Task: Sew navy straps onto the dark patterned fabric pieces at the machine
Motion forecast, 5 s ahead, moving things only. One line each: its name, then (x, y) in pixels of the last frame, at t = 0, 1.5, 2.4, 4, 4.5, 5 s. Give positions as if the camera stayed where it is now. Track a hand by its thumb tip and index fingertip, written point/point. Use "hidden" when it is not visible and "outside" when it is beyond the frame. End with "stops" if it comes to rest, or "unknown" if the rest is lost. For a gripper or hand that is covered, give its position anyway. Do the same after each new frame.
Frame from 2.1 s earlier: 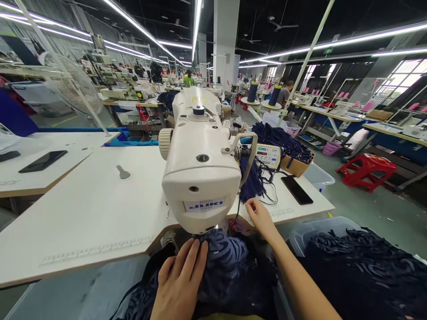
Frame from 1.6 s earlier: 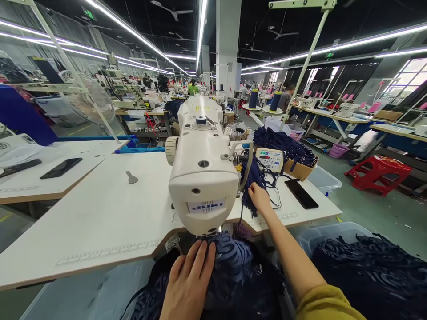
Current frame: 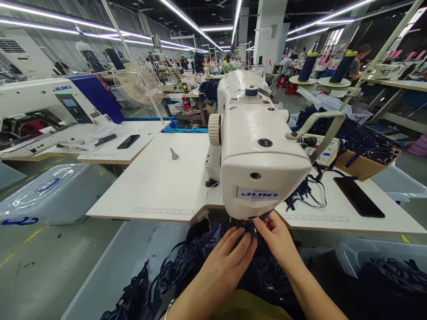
dark patterned fabric piece: (262, 262) (267, 264) (270, 265) (267, 267) (267, 267) (266, 262)
navy strap: (262, 219) (254, 224) stops
left hand: (244, 256)/(257, 242) (254, 245)/(253, 229) (256, 243)/(252, 226) (256, 244)/(252, 229) (259, 241)/(252, 225) (255, 242)/(249, 226)
right hand: (255, 216)/(255, 218) (252, 209)/(243, 208) (250, 206)/(242, 207) unknown

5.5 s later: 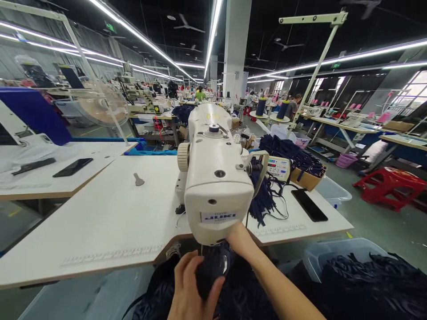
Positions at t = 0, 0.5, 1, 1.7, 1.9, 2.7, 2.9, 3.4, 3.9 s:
dark patterned fabric piece: (220, 276) (225, 290) (231, 307) (233, 318) (235, 317) outside outside stops
navy strap: (223, 244) (238, 231) (278, 256) (235, 282) (236, 271) (233, 291) (229, 285) (230, 287) (231, 290)
right hand: (217, 223)/(210, 216) (256, 211)/(253, 214) (291, 224)/(291, 231) (242, 286)/(239, 284) (244, 273)/(242, 272) (236, 284)/(232, 286) (235, 288)/(229, 294) (235, 292)/(235, 304) (238, 293)/(230, 294)

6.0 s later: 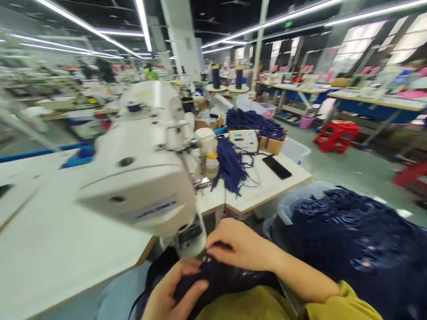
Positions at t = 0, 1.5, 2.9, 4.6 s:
dark patterned fabric piece: (220, 279) (213, 293) (210, 285) (216, 267)
navy strap: (212, 253) (206, 244) (206, 232) (200, 233)
left hand: (203, 276)/(197, 279) (203, 268)/(205, 266) (197, 278)/(202, 260) (197, 255)/(195, 238)
right hand: (208, 255)/(205, 255) (205, 255)/(201, 256) (200, 242)/(198, 243) (196, 217)/(191, 214)

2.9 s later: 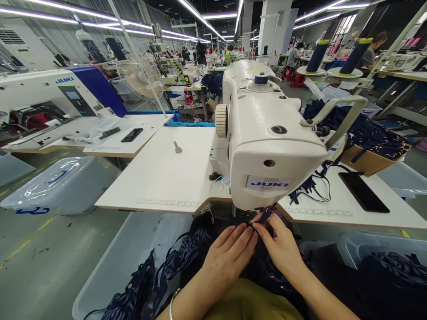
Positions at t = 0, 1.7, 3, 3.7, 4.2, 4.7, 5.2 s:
dark patterned fabric piece: (260, 265) (268, 254) (273, 257) (262, 271) (263, 271) (257, 272) (261, 257)
left hand: (248, 251)/(257, 239) (253, 233)/(253, 217) (225, 254)/(232, 254) (245, 251)/(246, 256) (250, 259)/(254, 255) (252, 253)/(246, 249) (241, 236)/(259, 227)
right hand: (257, 223)/(253, 223) (254, 199)/(249, 194) (290, 267)/(305, 270) (260, 234)/(260, 247) (262, 232)/(259, 243) (254, 248)/(247, 247) (258, 209)/(258, 212)

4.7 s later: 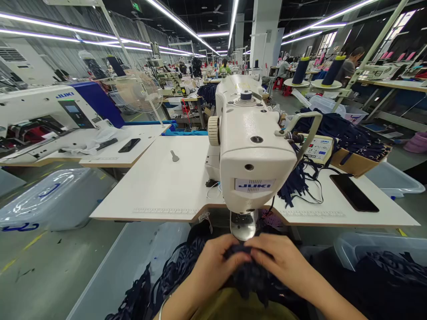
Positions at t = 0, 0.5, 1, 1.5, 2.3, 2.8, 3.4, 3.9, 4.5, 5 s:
dark patterned fabric piece: (252, 274) (256, 259) (260, 257) (259, 254) (260, 255) (263, 254) (262, 257) (261, 256) (257, 243) (273, 250)
left hand: (247, 256)/(241, 253) (237, 240)/(253, 230) (235, 231)/(246, 219) (237, 230)/(246, 218) (235, 232)/(244, 220) (255, 245)/(250, 221) (244, 241)/(249, 224) (243, 238)/(248, 222) (240, 238)/(246, 220) (273, 264)/(268, 231)
right hand: (249, 251)/(242, 250) (252, 212)/(253, 216) (250, 205)/(249, 207) (250, 204)/(249, 207) (251, 205)/(249, 212) (253, 203)/(249, 201) (253, 210)/(254, 211) (253, 209)/(257, 212) (263, 203)/(255, 213) (284, 237)/(285, 246)

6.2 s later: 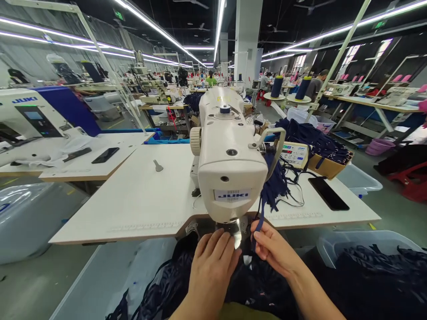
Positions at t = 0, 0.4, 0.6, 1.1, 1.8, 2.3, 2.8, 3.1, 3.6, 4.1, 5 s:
dark patterned fabric piece: (250, 283) (238, 274) (240, 275) (246, 277) (245, 275) (245, 266) (248, 267) (250, 265) (247, 268) (247, 271) (246, 260)
navy strap: (262, 216) (251, 216) (249, 216) (247, 217) (240, 222) (235, 225) stops
left hand: (237, 249)/(236, 241) (225, 249)/(231, 244) (228, 252)/(234, 245) (233, 256)/(237, 243) (235, 253)/(239, 242) (235, 244)/(237, 232) (235, 240)/(236, 228) (236, 241)/(235, 228) (240, 252)/(233, 233) (238, 251)/(236, 232) (236, 246)/(236, 230)
right hand: (253, 230)/(251, 230) (243, 224)/(242, 223) (242, 225)/(240, 224) (238, 225)/(239, 224) (239, 220)/(239, 219) (235, 214)/(232, 211) (231, 212)/(224, 208) (232, 213)/(224, 208) (232, 216)/(230, 218) (233, 214)/(228, 211) (232, 211)/(227, 215)

